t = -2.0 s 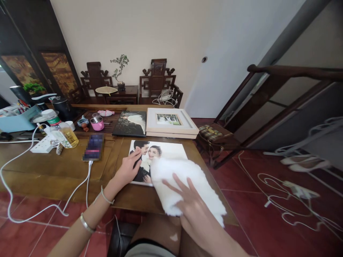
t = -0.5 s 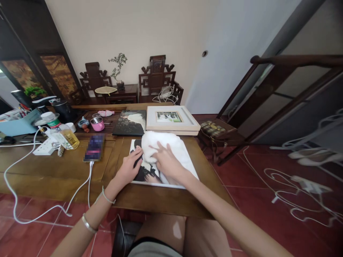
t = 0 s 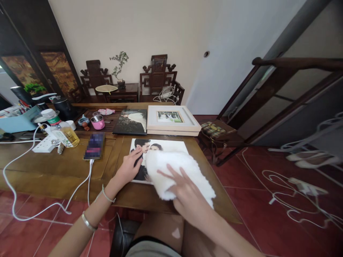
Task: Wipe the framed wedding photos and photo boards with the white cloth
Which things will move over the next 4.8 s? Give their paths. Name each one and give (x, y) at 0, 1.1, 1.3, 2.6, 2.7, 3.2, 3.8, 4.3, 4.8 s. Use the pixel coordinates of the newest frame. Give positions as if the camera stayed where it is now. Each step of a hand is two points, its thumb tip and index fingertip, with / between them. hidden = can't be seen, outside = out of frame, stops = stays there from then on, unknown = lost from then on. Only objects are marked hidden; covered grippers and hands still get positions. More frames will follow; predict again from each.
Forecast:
white fluffy cloth: (178, 176) (152, 145) (148, 140) (181, 144) (183, 153) (178, 163) (174, 185) (163, 144) (179, 183)

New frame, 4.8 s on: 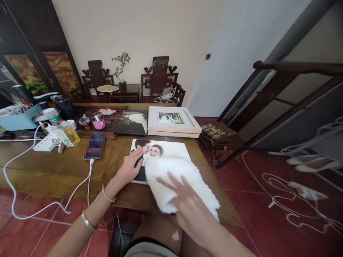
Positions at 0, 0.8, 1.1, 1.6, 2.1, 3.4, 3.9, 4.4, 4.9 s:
white fluffy cloth: (180, 184) (164, 182) (184, 162) (146, 142) (189, 158) (178, 165) (175, 175) (165, 148) (179, 182)
left hand: (142, 160)/(147, 151) (140, 156)/(143, 146) (144, 161)/(148, 152) (143, 160)/(146, 160) (142, 160)/(147, 153) stops
right hand: (183, 210)/(166, 209) (175, 207)/(160, 213) (186, 181)/(171, 178) (147, 154)/(135, 152) (190, 175)/(178, 174) (181, 185)/(166, 183) (168, 193)/(158, 190) (161, 161)/(152, 157) (179, 205)/(163, 201)

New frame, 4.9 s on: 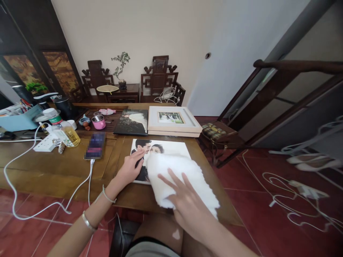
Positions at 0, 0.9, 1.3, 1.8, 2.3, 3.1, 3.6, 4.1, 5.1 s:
white fluffy cloth: (180, 181) (178, 180) (159, 144) (176, 143) (195, 195) (194, 187) (182, 147) (187, 187) (171, 163)
right hand: (180, 205)/(164, 201) (183, 205)/(166, 203) (158, 155)/(147, 154) (176, 152)/(165, 152) (209, 227)/(190, 227) (198, 213)/(180, 211) (181, 159)/(170, 157) (187, 214)/(170, 211) (170, 183)/(157, 179)

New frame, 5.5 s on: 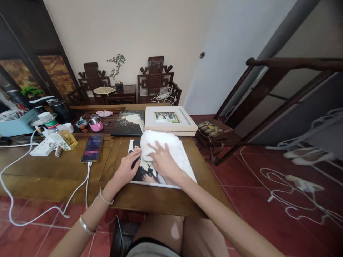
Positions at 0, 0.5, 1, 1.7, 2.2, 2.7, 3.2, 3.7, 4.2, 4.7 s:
white fluffy cloth: (162, 148) (185, 161) (159, 178) (176, 162) (187, 152) (182, 160) (172, 174) (178, 144) (187, 181) (163, 155)
left hand: (140, 160)/(144, 153) (140, 161)/(144, 154) (133, 155)/(137, 145) (141, 161)/(146, 157) stops
right hand: (157, 162)/(148, 158) (185, 179)/(172, 175) (158, 199)/(147, 203) unknown

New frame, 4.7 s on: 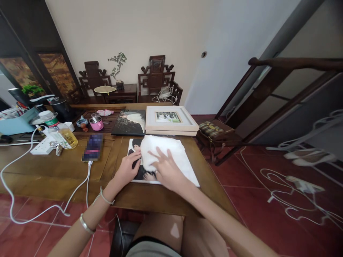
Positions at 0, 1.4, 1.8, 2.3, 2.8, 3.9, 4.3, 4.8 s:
white fluffy cloth: (164, 155) (176, 151) (144, 142) (185, 156) (174, 152) (165, 154) (190, 168) (156, 153)
left hand: (140, 160)/(146, 156) (141, 160)/(146, 157) (141, 160)/(146, 157) (141, 160)/(145, 155) (140, 161)/(145, 154) (140, 161)/(145, 152) (141, 160)/(146, 153) (136, 155)/(138, 143)
right hand: (161, 172)/(150, 168) (179, 165)/(167, 164) (143, 149)/(136, 152) (190, 172)/(178, 172) (174, 167)/(162, 165) (163, 171)/(151, 167) (194, 190)/(177, 187) (152, 171)/(143, 169)

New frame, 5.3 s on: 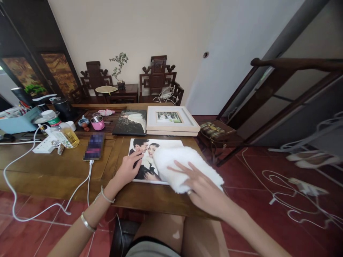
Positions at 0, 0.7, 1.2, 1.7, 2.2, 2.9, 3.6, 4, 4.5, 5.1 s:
white fluffy cloth: (185, 169) (197, 188) (176, 146) (179, 167) (174, 159) (162, 143) (169, 160) (162, 146) (178, 169) (167, 183)
left hand: (142, 160)/(147, 156) (142, 160)/(146, 153) (142, 160)/(146, 153) (142, 160)/(146, 153) (142, 160)/(146, 153) (142, 160)/(146, 153) (141, 160)/(146, 153) (142, 160)/(147, 153) (142, 160)/(146, 153) (139, 156)/(144, 149)
right hand: (195, 192)/(178, 192) (202, 217)/(188, 217) (174, 159)/(164, 156) (177, 186)/(163, 184) (170, 179)/(160, 177) (158, 154)/(150, 151) (163, 179)/(152, 175) (157, 159)/(150, 156) (175, 190)/(161, 187) (170, 210)/(154, 210)

